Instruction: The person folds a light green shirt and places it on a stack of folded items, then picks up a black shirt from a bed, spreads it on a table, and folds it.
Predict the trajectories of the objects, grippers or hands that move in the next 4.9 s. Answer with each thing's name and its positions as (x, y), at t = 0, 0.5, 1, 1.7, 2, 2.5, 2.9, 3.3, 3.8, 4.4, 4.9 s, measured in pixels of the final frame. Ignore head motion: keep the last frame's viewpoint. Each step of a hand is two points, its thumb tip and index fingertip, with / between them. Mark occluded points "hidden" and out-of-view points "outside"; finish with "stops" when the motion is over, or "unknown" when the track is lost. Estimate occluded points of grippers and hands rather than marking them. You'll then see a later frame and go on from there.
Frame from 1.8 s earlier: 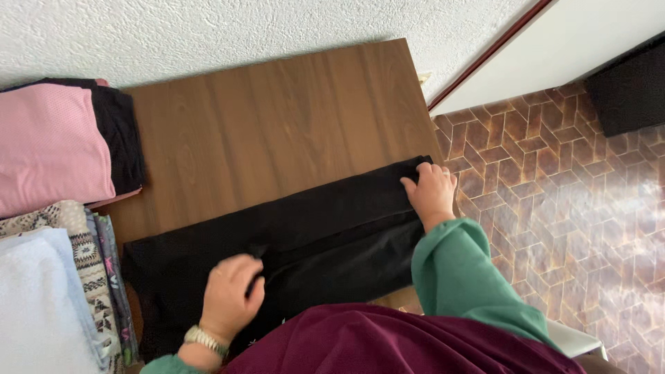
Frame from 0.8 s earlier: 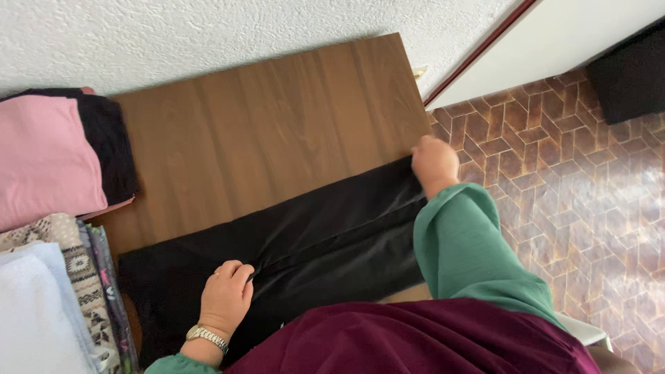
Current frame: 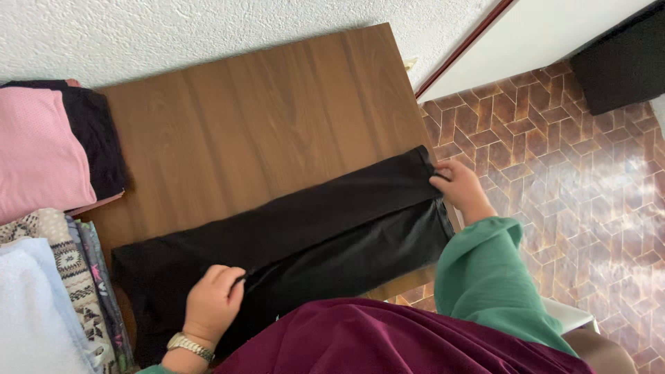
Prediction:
black T-shirt: (289, 255) (296, 260) (289, 268) (308, 251) (306, 251) (310, 253) (303, 253) (292, 264) (293, 261) (297, 250) (286, 258)
left hand: (240, 284)/(242, 273) (227, 271)/(223, 254) (128, 276)/(122, 248) (184, 309)/(178, 298) (199, 321)/(183, 308) (200, 332)/(192, 318) (198, 332)/(192, 320) (182, 339)/(179, 323) (202, 293)/(190, 271) (206, 277)/(186, 251) (260, 267)/(248, 237)
right hand: (432, 180)/(435, 169) (388, 197)/(389, 174) (399, 168)/(388, 154) (381, 217)/(373, 197) (372, 222)/(366, 204) (374, 221)/(368, 203) (297, 275)/(280, 270) (251, 294)/(245, 296) (248, 326)/(220, 319) (275, 252)/(267, 243) (303, 235)/(292, 212)

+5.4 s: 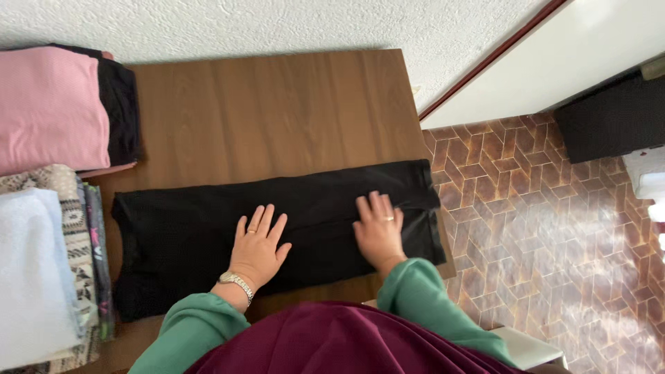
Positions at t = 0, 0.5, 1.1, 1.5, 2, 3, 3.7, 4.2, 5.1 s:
black T-shirt: (281, 235) (297, 236) (287, 234) (298, 240) (306, 231) (298, 236) (299, 228) (307, 219) (309, 220)
left hand: (287, 245)/(283, 215) (334, 266)/(335, 235) (350, 248)/(349, 231) (235, 195)/(236, 185) (208, 206)/(208, 195) (163, 220)/(150, 233) (163, 220)/(145, 214) (278, 240)/(266, 213) (282, 243)/(270, 216)
right hand: (360, 223)/(363, 198) (403, 248)/(405, 222) (409, 170)/(404, 155) (418, 178)/(419, 169) (428, 176)/(430, 172) (432, 182)/(438, 195) (437, 189)/(445, 196) (341, 234)/(340, 210) (364, 216)/(373, 185)

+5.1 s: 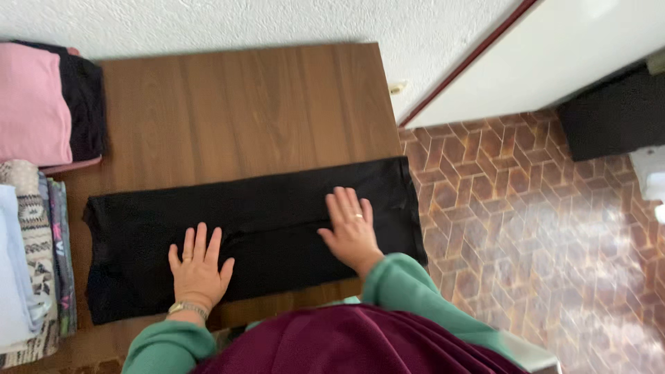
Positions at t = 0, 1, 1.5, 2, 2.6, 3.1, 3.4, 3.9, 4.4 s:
black T-shirt: (260, 235) (262, 243) (263, 239) (261, 240) (264, 241) (215, 253) (211, 256) stops
left hand: (231, 260)/(217, 230) (238, 271)/(223, 240) (239, 263)/(226, 232) (239, 262)/(226, 231) (236, 270)/(222, 236) (233, 290)/(231, 255) (224, 298)/(227, 260) stops
right hand: (323, 231)/(332, 196) (286, 220)/(273, 198) (375, 225)/(377, 201) (411, 206)/(423, 205) (412, 210)/(426, 209) (289, 239)/(299, 226) (259, 250)/(269, 235) (242, 280)/(253, 246) (242, 285)/(240, 265)

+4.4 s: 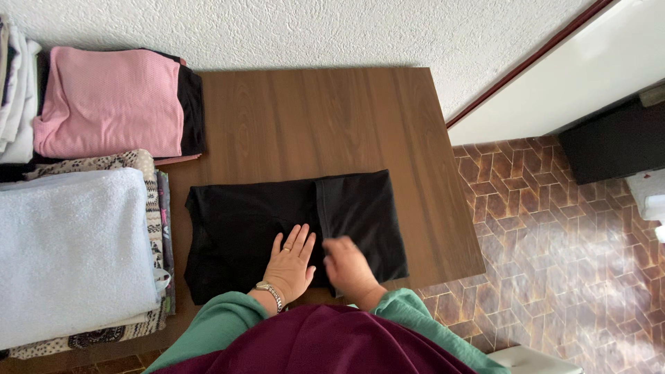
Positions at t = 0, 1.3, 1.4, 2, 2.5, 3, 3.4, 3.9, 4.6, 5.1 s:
black T-shirt: (296, 233) (297, 222) (298, 227) (302, 228) (310, 211) (331, 212) (351, 206) (339, 206) (336, 206) (337, 215)
left hand: (312, 268)/(313, 236) (315, 259)/(314, 225) (315, 263)/(314, 230) (316, 259)/(319, 227) (306, 246)/(311, 217) (293, 250)/(280, 250) (323, 249)/(316, 245) (304, 242)/(301, 239) (348, 250)/(345, 233) (362, 273)/(343, 242)
right hand: (326, 259)/(323, 241) (320, 212)/(311, 197) (314, 213)/(306, 196) (324, 227)/(330, 198) (363, 227)/(366, 201) (388, 246)/(393, 236) (397, 201)/(400, 196) (389, 194)/(387, 189) (362, 236)/(352, 223) (377, 237)/(367, 216)

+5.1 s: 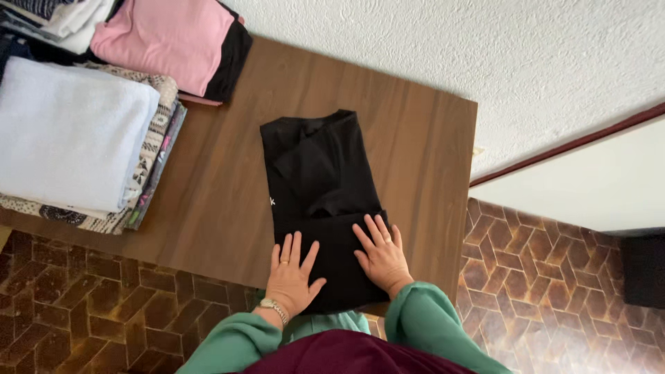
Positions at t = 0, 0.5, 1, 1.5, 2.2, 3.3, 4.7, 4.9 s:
black T-shirt: (325, 211) (321, 206) (318, 199) (306, 249) (274, 296) (300, 226) (321, 225) (328, 225)
left hand: (325, 275)/(317, 237) (294, 282)/(300, 251) (279, 288)/(299, 264) (232, 338)/(243, 337) (194, 340)/(206, 332) (251, 196)/(245, 191) (314, 202)/(313, 174) (306, 233)/(318, 208)
right hand: (356, 249)/(354, 224) (364, 273)/(362, 244) (374, 292)/(360, 266) (350, 355)/(346, 343) (352, 355)/(352, 347) (362, 215)/(366, 191) (351, 210)/(371, 190) (312, 235)/(322, 210)

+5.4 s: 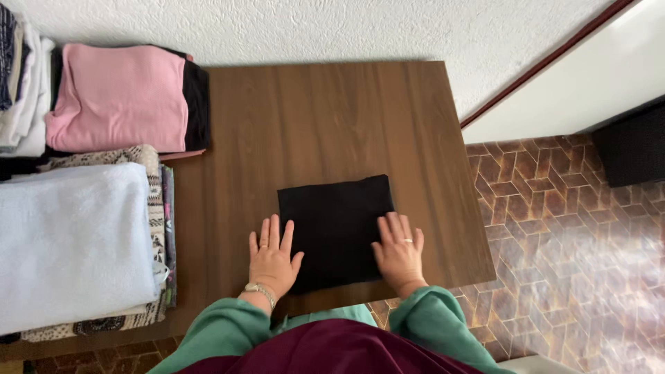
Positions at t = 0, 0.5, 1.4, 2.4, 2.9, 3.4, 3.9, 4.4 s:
black T-shirt: (338, 233) (336, 237) (412, 233) (347, 226) (341, 227) (325, 243) (330, 247) (325, 242)
left hand: (303, 257)/(294, 223) (327, 291)/(324, 250) (335, 264)/(334, 253) (302, 273)/(297, 261) (307, 277)/(299, 270) (296, 289)/(287, 296) (285, 287)/(272, 305) (283, 287)/(278, 290)
right hand: (369, 246)/(376, 217) (369, 249)/(371, 222) (435, 222)/(439, 203) (335, 252)/(328, 233) (297, 201)/(284, 185) (285, 202)/(282, 197) (286, 201)/(281, 199) (274, 208)/(272, 211)

